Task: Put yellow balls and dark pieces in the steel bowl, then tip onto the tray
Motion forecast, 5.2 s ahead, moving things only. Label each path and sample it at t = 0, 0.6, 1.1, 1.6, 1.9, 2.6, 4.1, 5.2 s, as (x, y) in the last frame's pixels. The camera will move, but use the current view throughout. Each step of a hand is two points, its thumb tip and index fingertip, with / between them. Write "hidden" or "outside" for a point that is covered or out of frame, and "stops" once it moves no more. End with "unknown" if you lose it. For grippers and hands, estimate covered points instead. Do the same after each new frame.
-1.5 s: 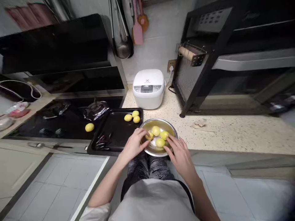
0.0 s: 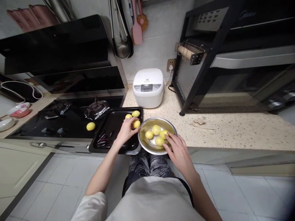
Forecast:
yellow ball: (136, 124) (151, 140) (150, 139) (150, 139) (150, 140) stops
yellow ball: (129, 117) (129, 117) (129, 117) (129, 117) (129, 117) (129, 118) (155, 133) (156, 133)
left hand: (139, 127)/(139, 121) (150, 144)/(155, 138) (148, 142)/(155, 138) (150, 142)/(154, 137) (151, 141)/(155, 137) (129, 122)/(132, 117) (155, 138)/(158, 129) (158, 137)/(157, 130)
right hand: (163, 144)/(162, 136) (164, 144)/(162, 136) (160, 146)/(157, 139) (156, 144)/(155, 139) (158, 143)/(157, 138) (163, 141)/(158, 140) (163, 130)/(159, 123) (167, 138)/(163, 133)

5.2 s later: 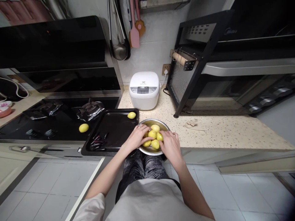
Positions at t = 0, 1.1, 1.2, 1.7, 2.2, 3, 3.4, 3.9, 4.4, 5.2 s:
yellow ball: (155, 128) (154, 129) (154, 129) (152, 128) (150, 127) (151, 127) (151, 127) (151, 128) (151, 127) (149, 128)
left hand: (153, 138)/(153, 132) (151, 131)/(162, 132) (148, 130)/(159, 127) (148, 132)/(154, 125) (149, 131)/(153, 125) (151, 138)/(155, 133) (151, 138)/(156, 133) (151, 138)/(156, 133) (150, 137)/(157, 133) (131, 120)/(134, 113)
right hand: (162, 139)/(158, 135) (154, 145)/(149, 135) (153, 145)/(149, 135) (153, 145)/(149, 135) (154, 144)/(149, 136) (155, 143)/(157, 141) (155, 145)/(156, 143) (162, 137)/(160, 136) (162, 135)/(157, 131) (163, 138)/(156, 130)

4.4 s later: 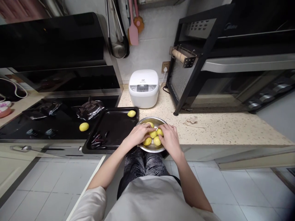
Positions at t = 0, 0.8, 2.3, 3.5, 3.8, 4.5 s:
yellow ball: (132, 114) (132, 112) (158, 125) (158, 128) stops
left hand: (150, 135)/(157, 130) (131, 118)/(134, 111) (158, 128)/(162, 125) (140, 145)/(145, 139) (141, 149)/(145, 140) (111, 136)/(114, 129)
right hand: (162, 133)/(158, 129) (164, 136)/(156, 128) (164, 136)/(159, 130) (160, 137)/(157, 128) (157, 138)/(155, 129) (157, 141)/(157, 129)

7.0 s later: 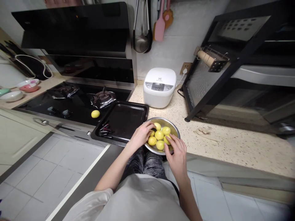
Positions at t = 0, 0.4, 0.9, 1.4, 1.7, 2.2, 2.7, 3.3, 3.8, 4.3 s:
dark oblong piece: hidden hidden (107, 130) (127, 126) (154, 136) stops
left hand: (151, 131)/(157, 129) (123, 128)/(128, 124) (105, 129)/(109, 128) (126, 127)/(129, 128) (152, 136)/(154, 138) (150, 134)/(153, 134) (147, 126)/(152, 127) (153, 129)/(154, 128) (151, 131)/(152, 131) (107, 128)/(110, 126)

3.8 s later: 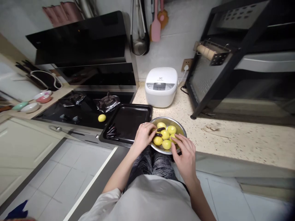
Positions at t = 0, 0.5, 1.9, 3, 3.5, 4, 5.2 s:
dark oblong piece: hidden (114, 130) (163, 142) (166, 139) stops
left hand: (156, 131)/(157, 131) (114, 131)/(116, 129) (158, 143)/(162, 142) (112, 133)/(116, 130) (115, 131)/(117, 128) (116, 131)/(117, 128) (153, 143)/(156, 142)
right hand: (173, 143)/(171, 139) (169, 144)/(168, 140) (168, 144)/(163, 143) (139, 151)/(133, 149) (139, 148)/(131, 143) (139, 148)/(132, 143) (162, 146)/(159, 140)

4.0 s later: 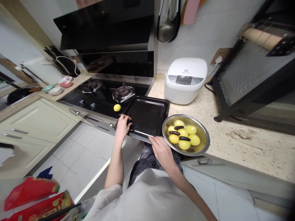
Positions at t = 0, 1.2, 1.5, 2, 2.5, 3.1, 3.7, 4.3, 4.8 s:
dark oblong piece: hidden (179, 141) (192, 134) (192, 132) (194, 132) stops
dark oblong piece: hidden (177, 138) (175, 135) (176, 136) (177, 137) (179, 138) (190, 130) (188, 128) (188, 128)
left hand: (130, 122)/(132, 120) (172, 141)/(176, 141) (171, 138)/(176, 139) (170, 139)/(176, 140) (171, 139)/(176, 140) (173, 140)/(179, 141) (170, 139)/(175, 140) (162, 131)/(167, 131) (130, 119)/(133, 116)
right hand: (153, 143)/(147, 137) (181, 145)/(180, 139) (194, 137)/(191, 133) (199, 135)/(191, 132) (194, 138)/(188, 135) (185, 143)/(181, 139) (190, 129)/(186, 129) (188, 135)/(186, 135) (182, 142)/(179, 142)

